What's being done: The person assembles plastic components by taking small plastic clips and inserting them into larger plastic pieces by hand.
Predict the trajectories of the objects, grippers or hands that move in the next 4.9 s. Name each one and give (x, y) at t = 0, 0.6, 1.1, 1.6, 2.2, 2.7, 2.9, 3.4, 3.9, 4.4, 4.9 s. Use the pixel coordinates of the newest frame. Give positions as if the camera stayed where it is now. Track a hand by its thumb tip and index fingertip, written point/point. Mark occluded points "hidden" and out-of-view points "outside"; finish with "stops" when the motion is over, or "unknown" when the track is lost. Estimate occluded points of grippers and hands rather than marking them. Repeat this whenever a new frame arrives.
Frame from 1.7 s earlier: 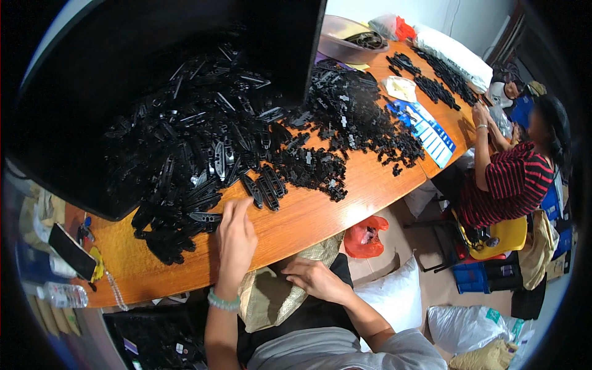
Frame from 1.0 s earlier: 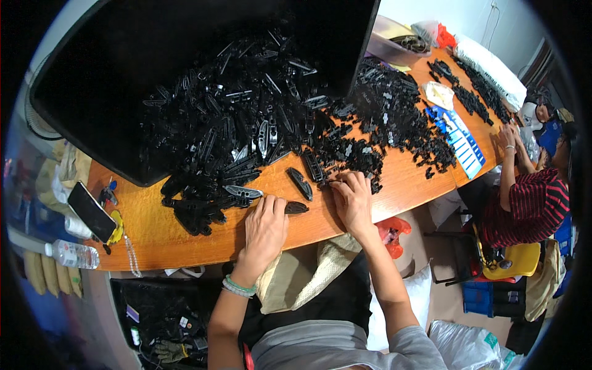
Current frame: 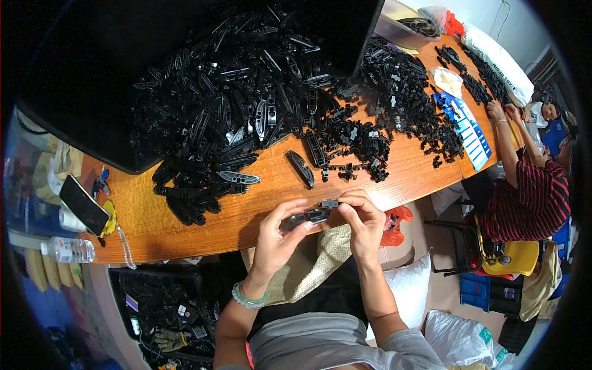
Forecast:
black oblong plastic shell: (300, 168) (300, 168) (300, 168) (292, 167) (315, 206) (304, 218) (305, 217) (313, 217) hidden hidden hidden
black oblong plastic shell: (314, 149) (314, 149) (314, 149) (314, 149) (314, 149) (314, 149) (314, 149) (314, 149) (314, 149) (301, 168) (303, 205)
small black plastic clip: (328, 203) (317, 216) hidden hidden hidden hidden hidden hidden hidden hidden hidden
small black plastic clip: hidden hidden hidden (346, 176) (333, 199) (312, 216) (312, 214) hidden hidden hidden hidden
small black plastic clip: hidden hidden hidden hidden hidden hidden hidden hidden hidden (333, 168) (313, 201)
left hand: (310, 223)/(307, 205) (308, 225)/(308, 214) (308, 196)/(310, 189) (289, 181)/(288, 170) (303, 218)/(301, 204) (304, 222)/(300, 212) (309, 221)/(298, 211) (321, 221)/(311, 209) (309, 186)/(310, 179) (298, 172)/(298, 160) (309, 210)/(308, 195)
right hand: (337, 206)/(336, 200) (317, 225)/(319, 210) (324, 240)/(321, 235) (350, 184)/(348, 173) (337, 213)/(338, 202) (327, 224)/(322, 215) (319, 224)/(317, 208) (323, 226)/(321, 208) (324, 243)/(316, 233) (338, 172)/(339, 162) (324, 204)/(323, 195)

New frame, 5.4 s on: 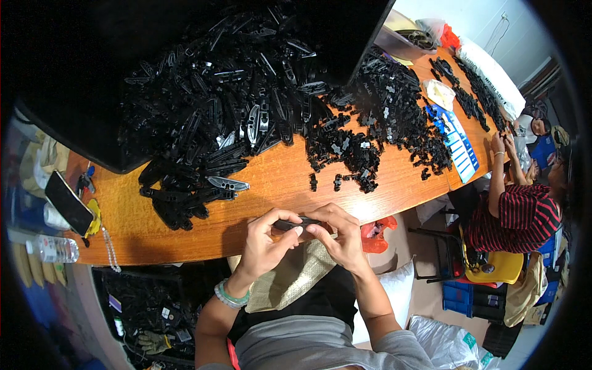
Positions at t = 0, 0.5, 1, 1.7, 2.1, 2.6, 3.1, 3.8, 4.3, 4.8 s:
black oblong plastic shell: (228, 184) (232, 183) (279, 195) (297, 228) (294, 228) (295, 257) hidden hidden hidden hidden
black oblong plastic shell: hidden hidden hidden hidden hidden hidden hidden (244, 179) (256, 179) (245, 186)
small black plastic clip: (313, 182) (313, 182) (314, 193) (306, 227) (303, 227) hidden hidden hidden hidden hidden
left hand: (296, 229)/(296, 222) (239, 190)/(240, 178) (280, 200)/(279, 186) (300, 235)/(297, 215) (300, 232)/(295, 221) (277, 244)/(276, 227) (224, 210)/(191, 173) (240, 206)/(247, 187) (244, 204)/(253, 186) (237, 201)/(239, 194)
right hand: (308, 228)/(307, 215) (312, 199)/(312, 195) (319, 193)/(319, 182) (312, 225)/(309, 217) (315, 228)/(314, 219) (309, 250)/(307, 240) (310, 205)/(307, 198) (323, 165)/(333, 145) (308, 165)/(309, 152) (289, 184)/(289, 169)

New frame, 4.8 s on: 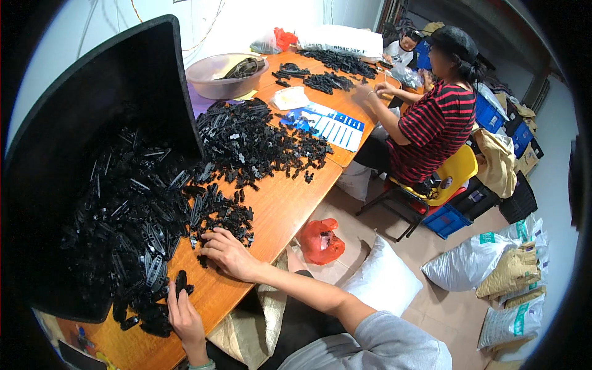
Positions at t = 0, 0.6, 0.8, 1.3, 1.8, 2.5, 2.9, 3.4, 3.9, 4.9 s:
black oblong plastic shell: (181, 282) (201, 291) (209, 294) (213, 296) (220, 302) hidden hidden hidden hidden hidden
black oblong plastic shell: hidden (180, 295) (180, 295) (180, 295) (180, 295) (185, 291) (191, 303) (209, 294) (218, 301) hidden
small black plastic clip: hidden hidden (208, 253) (220, 267) (226, 294) hidden hidden hidden hidden hidden
small black plastic clip: hidden (202, 259) (202, 259) (202, 259) (202, 259) (202, 259) (198, 260) (219, 279) (228, 293) hidden
left hand: (184, 296)/(182, 290) (197, 298)/(191, 294) (197, 299)/(204, 293) (215, 299)/(209, 293) (228, 303)/(221, 294) (190, 297)/(181, 287) (201, 302)/(188, 298) (217, 298)/(206, 290) (233, 302)/(221, 292) (165, 284)/(159, 284)
right hand: (210, 261)/(200, 251) (233, 250)/(226, 244) (218, 251)/(211, 244) (226, 265)/(222, 260) (235, 293)/(229, 285) (224, 279)/(221, 276) (202, 262)/(194, 255) (226, 281)/(219, 274) (232, 291)/(227, 286) (243, 275)/(240, 271)

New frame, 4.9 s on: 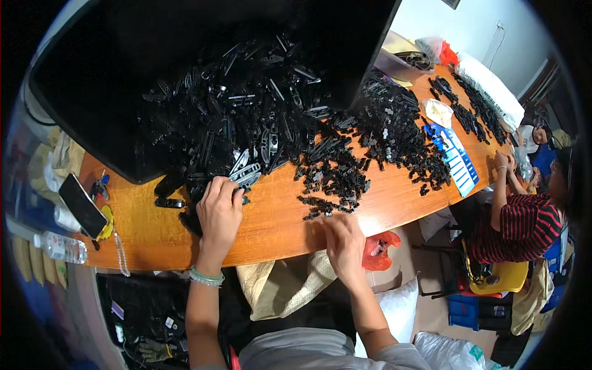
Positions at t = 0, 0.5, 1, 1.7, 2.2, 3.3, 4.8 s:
black oblong plastic shell: hidden hidden (260, 207) (296, 241) (295, 252) hidden hidden
black oblong plastic shell: hidden hidden hidden (259, 181) (259, 181) (270, 213) hidden
small black plastic clip: hidden hidden hidden (317, 235) (306, 249) hidden hidden
left hand: (240, 191)/(235, 188) (242, 194)/(240, 184) (257, 212)/(253, 205) (297, 249)/(294, 234) (297, 258)/(295, 247) (269, 217)/(267, 207) (209, 219)/(207, 206)
right hand: (321, 232)/(321, 227) (322, 204)/(323, 201) (322, 195)/(327, 193) (324, 236)/(324, 229) (308, 254)/(310, 245) (322, 214)/(322, 205) (314, 218)/(311, 211)

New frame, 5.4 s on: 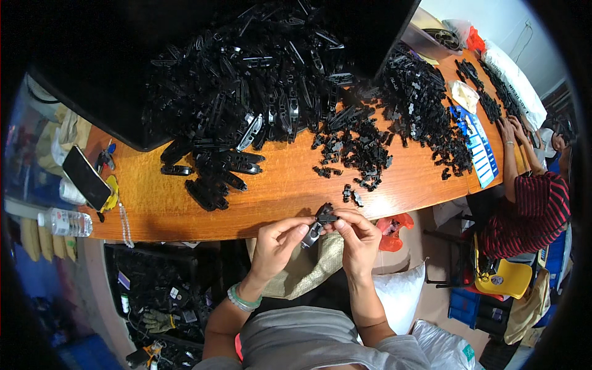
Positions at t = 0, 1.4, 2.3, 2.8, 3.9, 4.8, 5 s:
black oblong plastic shell: (316, 227) (314, 244) hidden hidden hidden hidden hidden
black oblong plastic shell: (242, 166) (242, 166) (275, 174) (309, 224) hidden hidden hidden
black oblong plastic shell: (246, 157) (246, 157) (267, 165) (258, 165) (264, 166) (312, 213) (309, 218)
small black plastic clip: hidden hidden (331, 180) (315, 214) hidden hidden hidden
left hand: (308, 235)/(309, 212) (307, 239)/(311, 238) (268, 183)/(264, 171) (308, 228)/(309, 211) (266, 176)/(266, 163) (305, 218)/(308, 199) (310, 223)/(310, 199)
right hand: (333, 223)/(331, 213) (321, 246)/(320, 233) (335, 188)/(340, 186) (322, 221)/(323, 210) (325, 209)/(322, 202) (328, 205)/(326, 195) (324, 212)/(322, 203)

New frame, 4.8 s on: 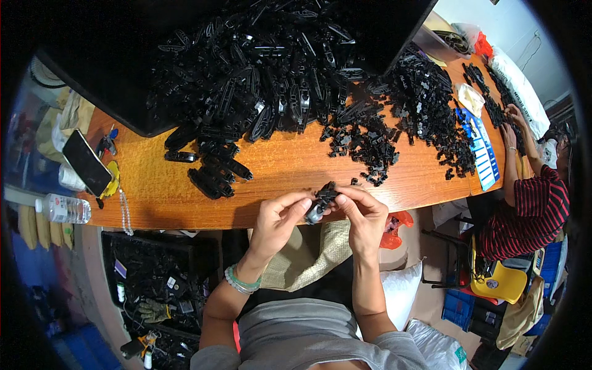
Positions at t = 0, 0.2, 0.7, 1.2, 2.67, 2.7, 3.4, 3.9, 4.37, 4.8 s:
black oblong plastic shell: (320, 204) (317, 210) (311, 208) (309, 225) hidden hidden hidden hidden hidden hidden
black oblong plastic shell: (204, 183) (204, 183) (204, 183) (204, 183) (307, 228) (307, 226) (314, 232) hidden hidden hidden
black oblong plastic shell: hidden hidden hidden (217, 184) (217, 184) (217, 184) (217, 184) (221, 185) (292, 216) (307, 231)
small black plastic clip: (328, 194) (322, 204) (319, 205) hidden hidden hidden hidden hidden hidden hidden
small black plastic clip: hidden hidden hidden hidden (353, 188) (353, 188) (353, 188) (355, 183) (336, 211) (317, 230)
left hand: (312, 210)/(315, 191) (317, 215)/(317, 191) (317, 214)/(316, 201) (308, 224)/(316, 210) (310, 237)/(307, 214) (310, 236)/(307, 215) (309, 234)/(317, 221) (215, 193)/(216, 176) (290, 225)/(289, 209) (316, 236)/(315, 209)
right hand: (336, 198)/(334, 188) (332, 205)/(330, 195) (331, 206)/(332, 201) (324, 228)/(326, 216) (328, 232)/(326, 222) (328, 232)/(325, 222) (328, 235)/(328, 222) (354, 182)/(358, 176) (348, 206)/(342, 196) (328, 226)/(329, 218)

